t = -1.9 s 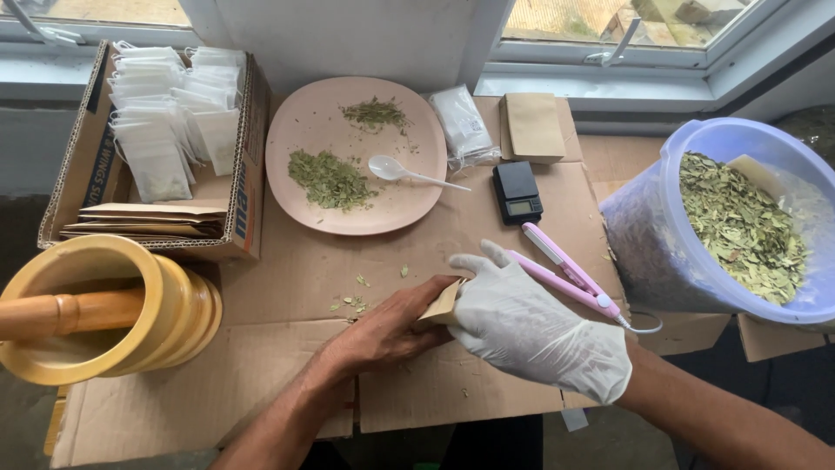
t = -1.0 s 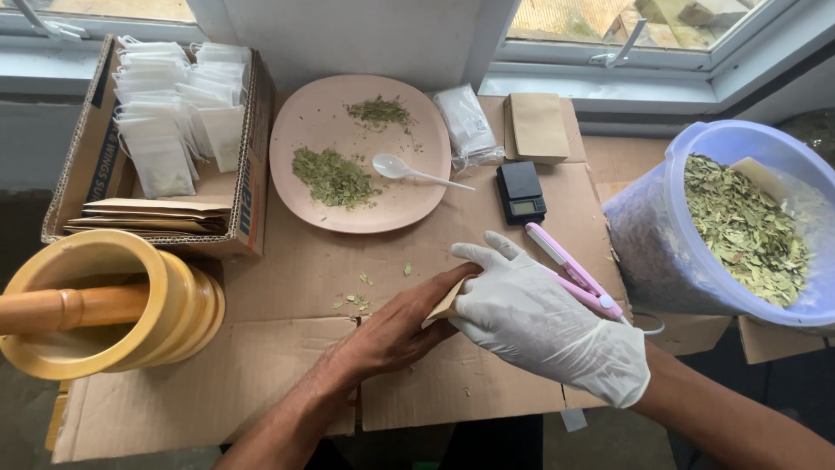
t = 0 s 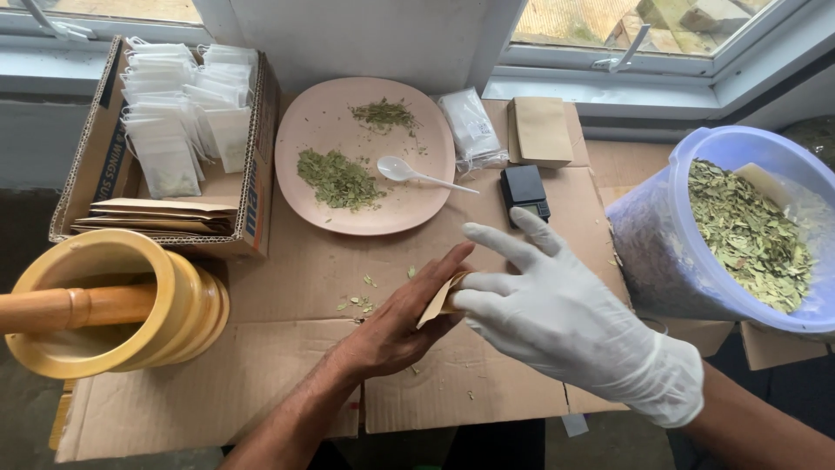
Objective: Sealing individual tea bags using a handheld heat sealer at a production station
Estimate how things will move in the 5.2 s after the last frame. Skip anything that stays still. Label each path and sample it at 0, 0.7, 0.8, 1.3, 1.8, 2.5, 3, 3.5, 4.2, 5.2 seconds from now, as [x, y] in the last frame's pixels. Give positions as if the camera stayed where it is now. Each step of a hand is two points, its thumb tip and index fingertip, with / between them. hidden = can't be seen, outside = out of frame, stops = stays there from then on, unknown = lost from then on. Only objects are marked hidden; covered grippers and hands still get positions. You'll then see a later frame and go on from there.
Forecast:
brown paper pouch: [440, 300] [435, 309] [434, 313] [432, 314] [439, 306] [438, 293] [430, 300] [433, 299] [431, 302] [426, 289]
left hand: [460, 313]/[467, 245] [461, 335]/[473, 252] [462, 339]/[477, 254] [455, 334]/[483, 283] [429, 288]/[478, 284] [432, 252]/[440, 263] [448, 257]/[441, 273] [437, 250]/[434, 268] [437, 253]/[440, 268] [428, 260]/[427, 268]
right hand: [475, 305]/[475, 308] [458, 310]/[445, 296] [456, 309]/[444, 295] [462, 324]/[461, 316] [478, 299]/[474, 278] [466, 256]/[468, 261] [452, 261]/[457, 264] [460, 259]/[460, 262] [457, 262]/[462, 262] [545, 265]/[575, 217]

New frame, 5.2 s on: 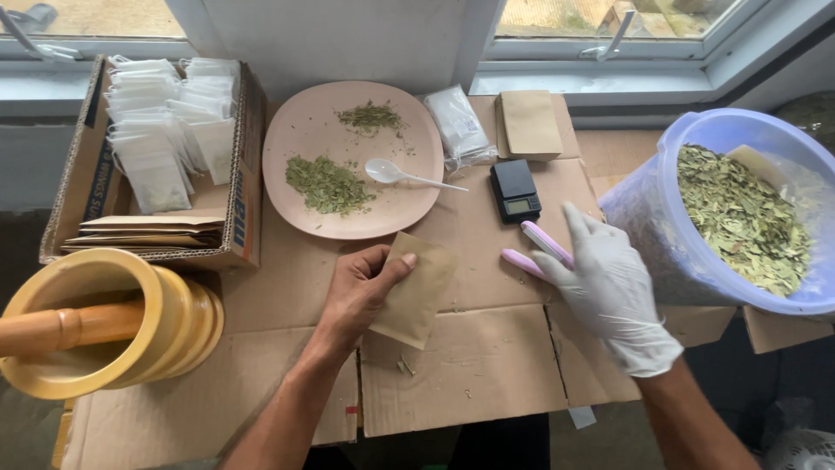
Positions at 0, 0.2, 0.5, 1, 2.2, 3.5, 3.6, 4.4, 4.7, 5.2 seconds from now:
brown paper pouch: [415, 290] [419, 289] [433, 291] [435, 298] [446, 288] [459, 270] stops
pink handheld heat sealer: [545, 257] [562, 268] [560, 261] [498, 284] [499, 268] [524, 250] [523, 250] [516, 248] stops
left hand: [415, 260]/[416, 268] [418, 257]/[420, 267] [437, 263]/[443, 270] [431, 277]/[445, 271] [450, 291]/[449, 295] [437, 283]/[441, 291] [438, 281]/[440, 290] [439, 275]/[441, 281] stops
right hand: [533, 259]/[561, 210] [550, 305]/[591, 248] [550, 287]/[562, 254] [494, 310]/[494, 264] [497, 287]/[498, 279] [509, 248]/[508, 272] [507, 248]/[506, 271] [504, 248]/[503, 272] stops

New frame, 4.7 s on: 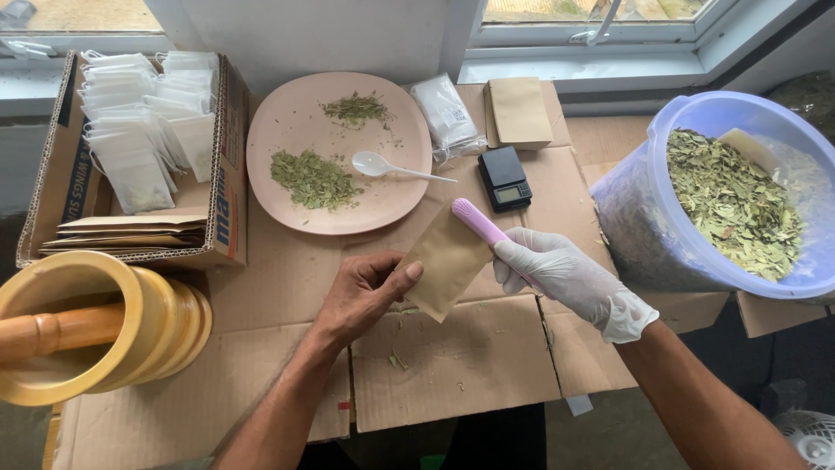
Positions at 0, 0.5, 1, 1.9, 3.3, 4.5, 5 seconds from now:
brown paper pouch: [446, 262] [445, 262] [440, 267] [434, 278] [422, 265] [450, 264] [444, 267]
pink handheld heat sealer: [496, 239] [495, 238] [490, 240] [478, 248] [544, 231] [551, 262] [551, 262]
left hand: [425, 269]/[429, 270] [427, 269]/[432, 270] [409, 245]/[417, 291] [430, 260]/[436, 263] [407, 258]/[409, 242] [420, 254]/[419, 248] [415, 267]/[412, 223]
right hand: [488, 236]/[491, 264] [488, 238]/[489, 262] [488, 244]/[486, 262] [480, 257]/[479, 268] [545, 256]/[550, 233] [466, 284]/[469, 262] [467, 283]/[468, 263]

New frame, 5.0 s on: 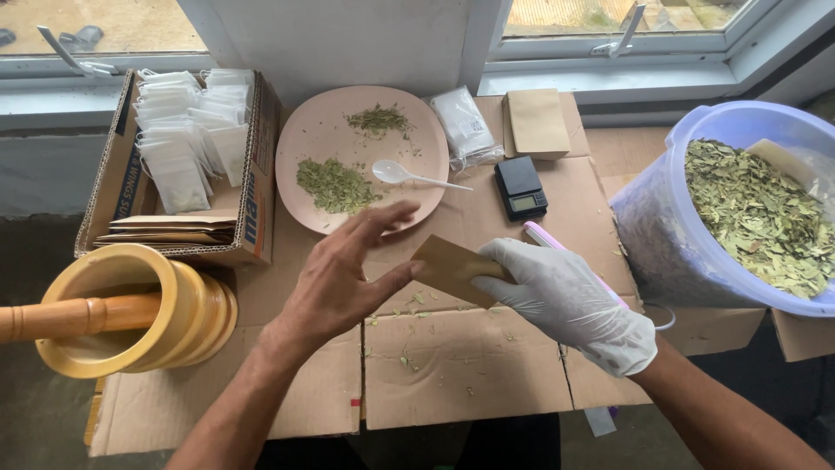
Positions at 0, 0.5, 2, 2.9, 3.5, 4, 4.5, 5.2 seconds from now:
brown paper pouch: [457, 270] [418, 262] [172, 230] [141, 209] stops
white tea bag: [176, 180] [176, 180] [176, 180] [176, 180] [182, 176] [148, 161] [127, 180] [298, 172]
left hand: [424, 267]/[422, 226] [404, 248]/[380, 257] [135, 224]/[162, 224] [185, 166]/[143, 162] [169, 183]/[154, 166] [150, 123]/[127, 136] [132, 143]/[109, 159] [292, 179]/[288, 183]
right hand: [476, 285]/[479, 267] [431, 254]/[444, 245] [581, 253]/[571, 230] [586, 268]/[579, 251] [578, 266]/[569, 258] [578, 274]/[565, 264] [576, 276]/[563, 269] [568, 263]/[561, 239]

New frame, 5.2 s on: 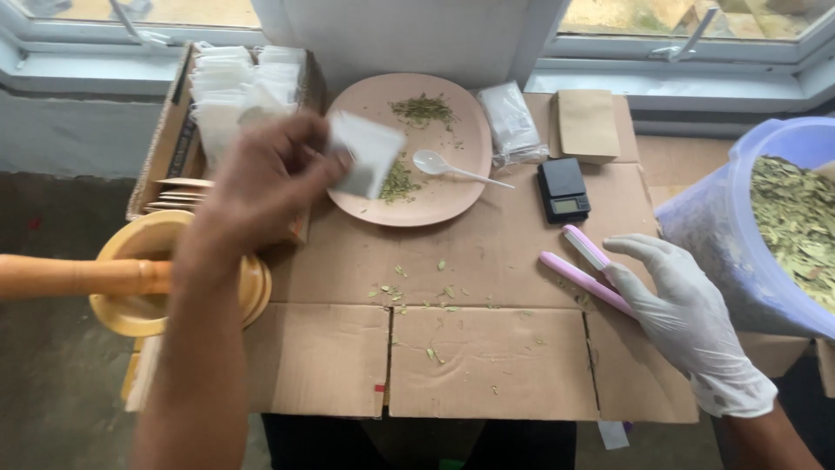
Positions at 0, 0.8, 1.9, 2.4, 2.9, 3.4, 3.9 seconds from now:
pink handheld heat sealer: [592, 272] [592, 272] [594, 266] [559, 282] [511, 293] [506, 295] [521, 284]
white tea bag: [363, 155] [396, 234] [421, 238] [472, 273] [482, 285] stops
left hand: [348, 162]/[343, 166] [393, 235]/[391, 226] [413, 236]/[422, 241] [452, 276]/[476, 271] [459, 298]/[476, 303] [458, 302]/[477, 306] [438, 292]/[485, 256]
right hand: [613, 272]/[607, 247] [525, 196]/[528, 186] [586, 302]/[624, 285] [563, 319]/[549, 248] [519, 323]/[524, 283] [511, 319]/[520, 297] [528, 306]/[540, 292]

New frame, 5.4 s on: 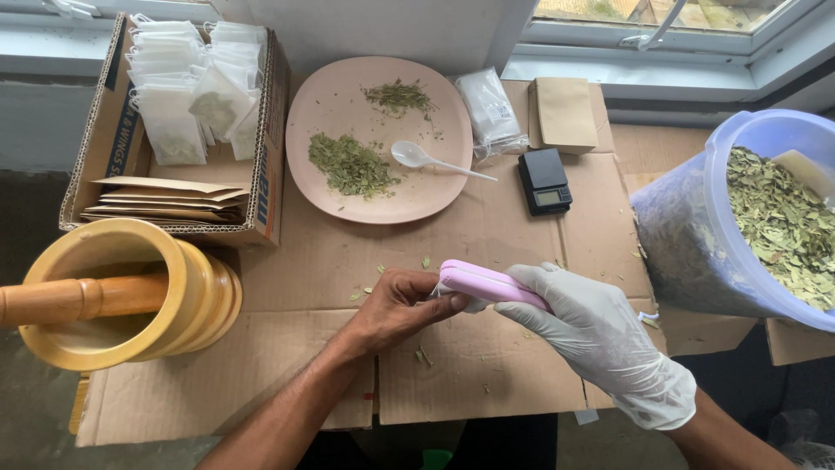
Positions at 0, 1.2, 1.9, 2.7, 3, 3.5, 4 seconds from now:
pink handheld heat sealer: [496, 286] [494, 288] [494, 288] [497, 287] [570, 250] [572, 261] [576, 260]
white tea bag: [466, 299] [466, 301] [467, 301] [469, 293] [455, 273] [443, 260] [443, 260]
left hand: [463, 303]/[477, 295] [463, 305]/[476, 297] [462, 305]/[476, 297] [461, 303]/[475, 297] [450, 288]/[464, 281] [451, 264]/[457, 264] [450, 267]/[455, 266]
right hand: [501, 307]/[516, 300] [502, 308]/[511, 300] [502, 309]/[511, 299] [505, 314]/[502, 276] [574, 284]/[567, 227] [567, 292]/[579, 248] [581, 271]/[591, 237]

